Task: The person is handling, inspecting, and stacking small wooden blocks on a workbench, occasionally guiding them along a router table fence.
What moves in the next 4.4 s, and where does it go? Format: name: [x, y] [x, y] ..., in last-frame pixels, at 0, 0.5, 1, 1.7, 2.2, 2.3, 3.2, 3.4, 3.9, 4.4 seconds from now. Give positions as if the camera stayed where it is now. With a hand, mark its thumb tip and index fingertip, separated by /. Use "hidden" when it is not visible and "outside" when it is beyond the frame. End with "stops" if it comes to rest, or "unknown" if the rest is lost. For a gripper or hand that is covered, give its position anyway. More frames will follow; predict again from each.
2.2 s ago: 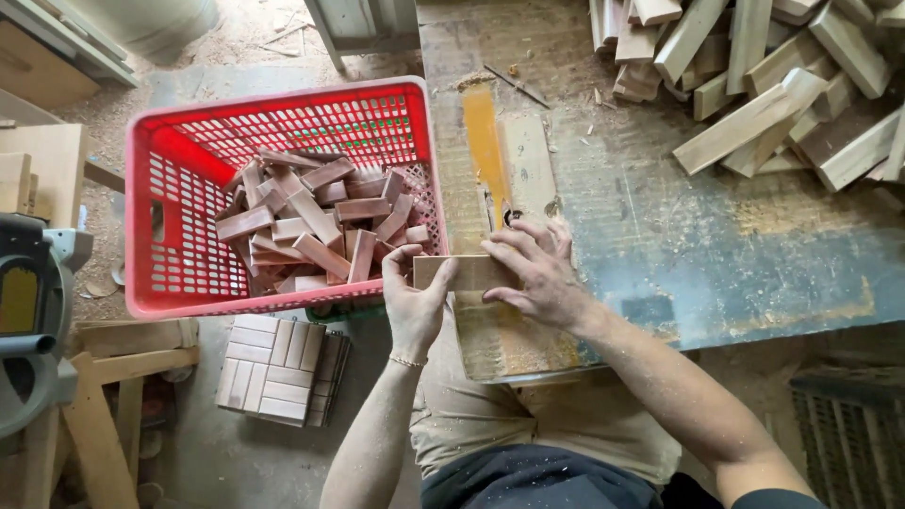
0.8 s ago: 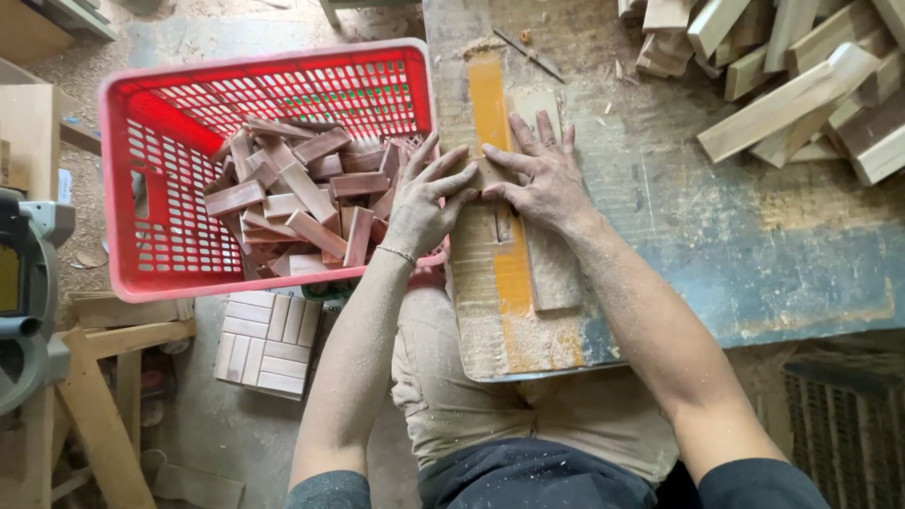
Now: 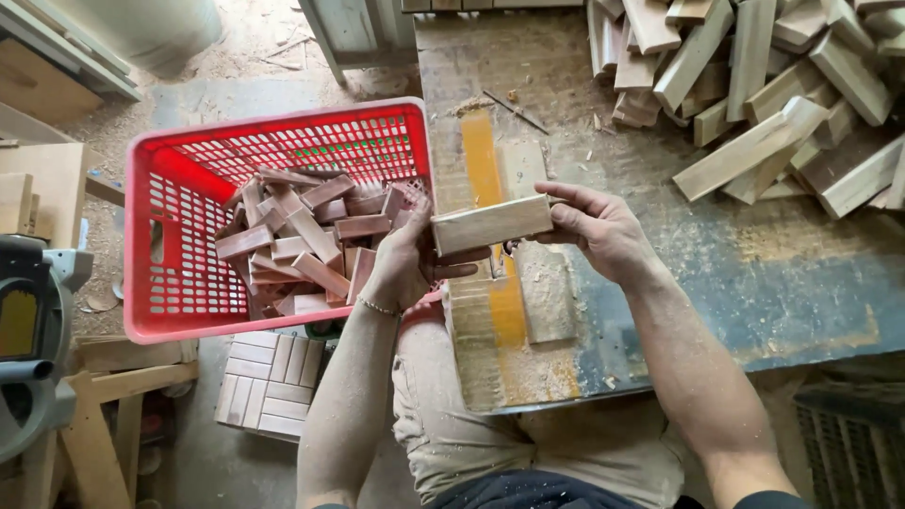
small wooden block: [492, 225] [409, 222] [265, 227] stops
small wooden block: [738, 154] [738, 154] [738, 154] [661, 228] [488, 317] [485, 317] [477, 239] [474, 227] [465, 177] [466, 315]
left hand: [424, 193]/[469, 212] [407, 263]/[387, 238] [469, 175]/[457, 159] [621, 225]/[626, 213] [464, 344]/[468, 325] [481, 348]/[466, 305] [479, 258]/[468, 224] [475, 242]/[469, 210] [461, 203]/[459, 164] [455, 305]/[409, 275]
right hand: [555, 210]/[541, 185] [586, 253]/[576, 224] [778, 161]/[826, 132] [685, 252]/[699, 210] [504, 335]/[499, 292] [499, 340]/[502, 285] [486, 258]/[481, 218] [488, 242]/[482, 206] [479, 181]/[494, 126] [490, 336]/[491, 289]

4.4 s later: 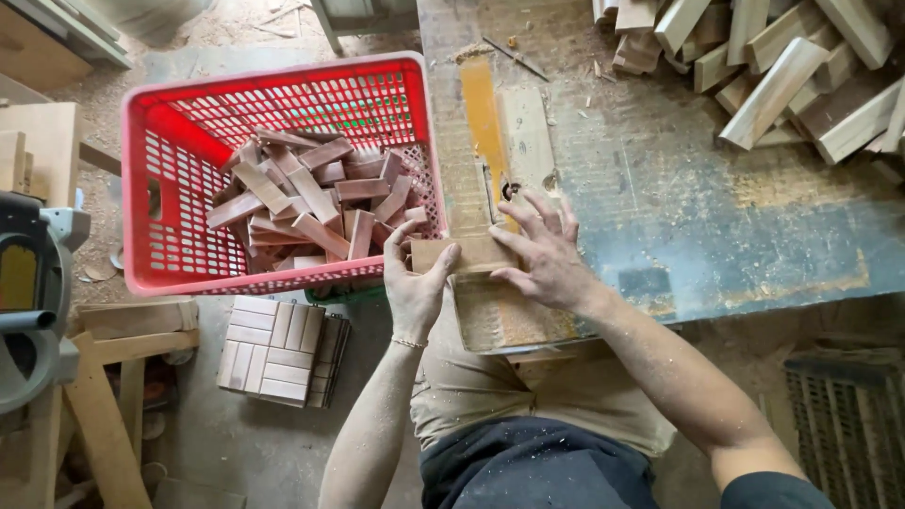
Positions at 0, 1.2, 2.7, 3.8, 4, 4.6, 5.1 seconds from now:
small wooden block: [464, 254] [482, 201] [483, 188] [457, 160] [457, 182] [304, 173] [317, 186]
left hand: [454, 242]/[408, 215] [481, 209]/[478, 184] [475, 193]/[476, 170] [379, 109]/[437, 142] [363, 137]/[440, 169] [336, 151]/[315, 155] [758, 125]/[729, 104]
right hand: [488, 276]/[489, 230] [491, 209]/[487, 172] [493, 195]/[486, 156] [512, 139]/[491, 109] [523, 181]/[493, 141] [667, 190]/[669, 158] [726, 111]/[807, 95]

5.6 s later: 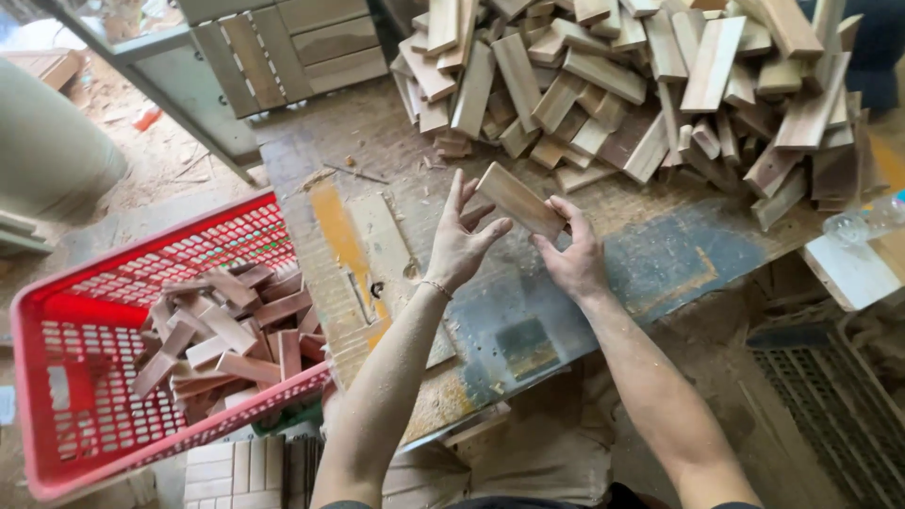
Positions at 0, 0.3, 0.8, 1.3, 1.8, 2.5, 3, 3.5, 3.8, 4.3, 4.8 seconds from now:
small wooden block: [520, 202] [415, 305] [365, 354] [372, 339] [359, 304] [353, 280] [340, 220] [329, 357] [359, 364] [366, 322] [357, 297]
left hand: [513, 225]/[458, 171] [373, 313]/[363, 295] [331, 349]/[326, 346] [369, 360]/[356, 331] [360, 323]/[346, 294] [352, 299]/[339, 269] [336, 242]/[318, 205] [299, 357]/[255, 336] [342, 371]/[302, 369] [359, 339]/[342, 310] [351, 312]/[336, 285]
right hand: [535, 237]/[556, 199] [435, 314]/[427, 284] [365, 387]/[358, 331] [368, 365]/[357, 324] [354, 323]/[346, 288] [346, 297]/[337, 265] [337, 237]/[325, 188] [348, 398]/[334, 330] [372, 377]/[360, 342] [365, 334]/[355, 306] [354, 312]/[345, 282]

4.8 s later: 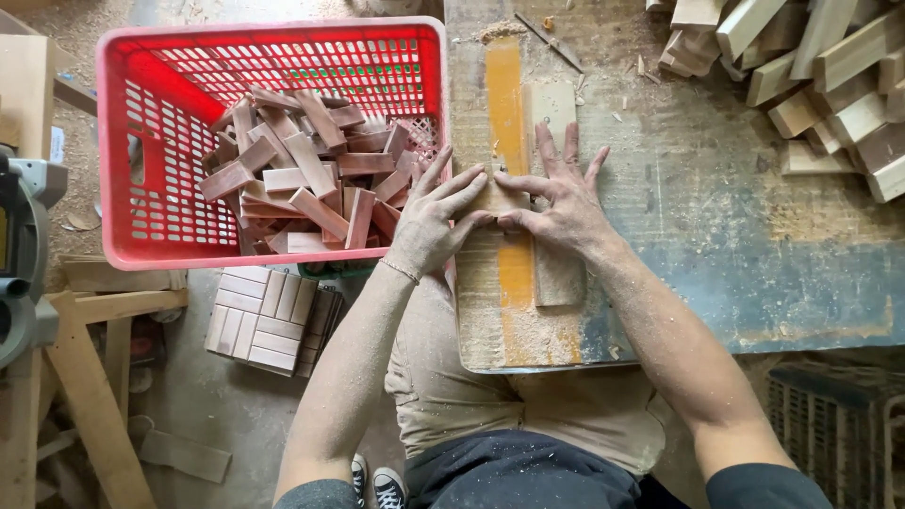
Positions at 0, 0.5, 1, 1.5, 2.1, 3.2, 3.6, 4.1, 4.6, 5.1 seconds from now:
small wooden block: [492, 197] [490, 166] [485, 91] [499, 170] [456, 178] [281, 128] stops
bunch of wooden blocks: hidden hidden hidden hidden hidden outside [768, 5] [826, 116] [788, 184] [834, 256]
left hand: [489, 214]/[486, 177] [489, 182]/[483, 145] [483, 109]/[473, 75] [411, 137]/[468, 157] [402, 222]/[408, 191] outside [732, 49]/outside [807, 177]/[803, 126] [833, 197]/[761, 154] [844, 294]/[855, 220]
right hand: [499, 217]/[498, 178] [494, 185]/[495, 144] [496, 111]/[490, 68] [568, 165]/[557, 136] [556, 197]/[550, 173] [759, 30]/[801, 3] [739, 73]/[774, 17] [794, 189]/[843, 129] [759, 260]/[804, 195] [809, 264]/[802, 187]

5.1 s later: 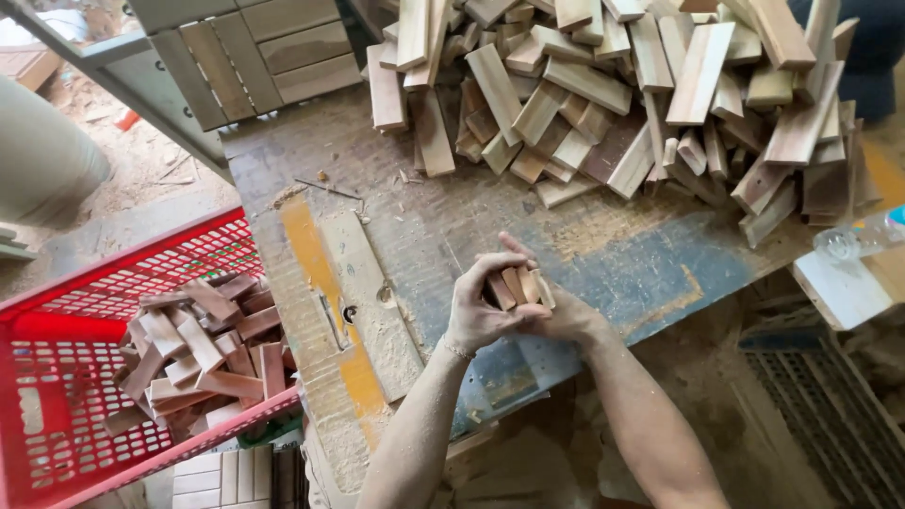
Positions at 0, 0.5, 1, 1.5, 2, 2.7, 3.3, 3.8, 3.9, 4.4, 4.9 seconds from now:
bunch of wooden blocks: [518, 288] [491, 309] [411, 236] [426, 219] stops
bunch of wooden blocks: hidden hidden hidden [811, 122] [810, 104] [651, 178] [620, 194] [611, 239] [606, 236] [579, 237] [540, 277]
left hand: [548, 311]/[525, 253] [524, 340]/[488, 268] [428, 271]/[364, 242] [651, 186]/[631, 149] [800, 116]/[759, 105] [709, 178]/[677, 168] [664, 215]/[643, 169] [642, 258]/[626, 195] [636, 258]/[624, 190] [617, 258]/[536, 178] [565, 318]/[501, 239]
right hand: [504, 302]/[492, 241] [480, 329]/[469, 287] [449, 257]/[418, 216] [801, 92]/[848, 62] [790, 113]/[855, 89] [822, 156]/[883, 120] [786, 149]/[867, 84] [600, 263]/[619, 182] [583, 270]/[607, 185] [569, 268]/[574, 225] [548, 310]/[546, 259]

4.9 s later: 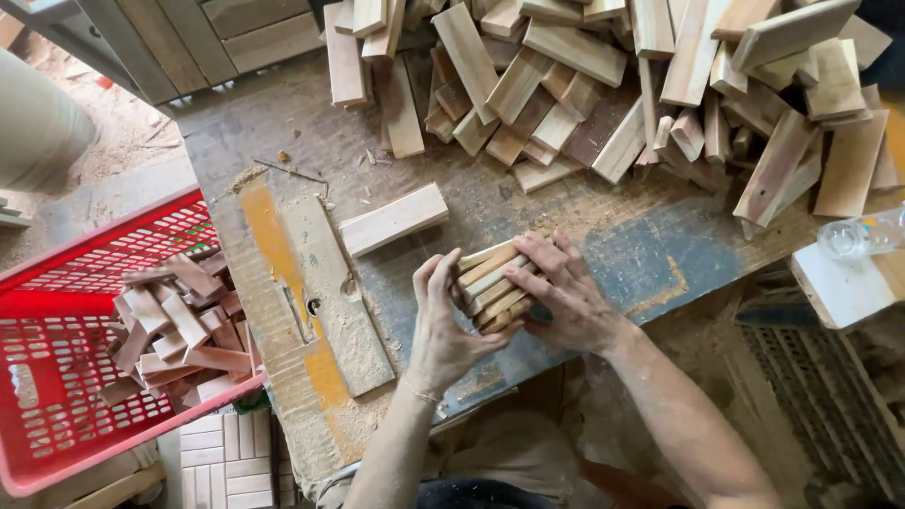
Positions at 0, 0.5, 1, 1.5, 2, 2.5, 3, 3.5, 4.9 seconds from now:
bunch of wooden blocks: [502, 283] [483, 272] [446, 254] [390, 230] stops
bunch of wooden blocks: hidden hidden hidden hidden [685, 144] [590, 169] [589, 207] [664, 214] [571, 218]
left hand: [522, 331]/[455, 246] [463, 330]/[410, 258] [433, 302]/[371, 262] [354, 246]/[332, 243] [553, 255]/[536, 223] [570, 167]/[594, 176] [596, 258]/[571, 179] [653, 258]/[632, 200] [583, 259]/[554, 172]
right hand: [511, 316]/[504, 268] [518, 297]/[516, 222] [482, 283]/[477, 205] [406, 229]/[422, 202] [658, 178]/[685, 110] [591, 227]/[580, 179] [775, 43]/[762, 34] outside [551, 262]/[567, 182]

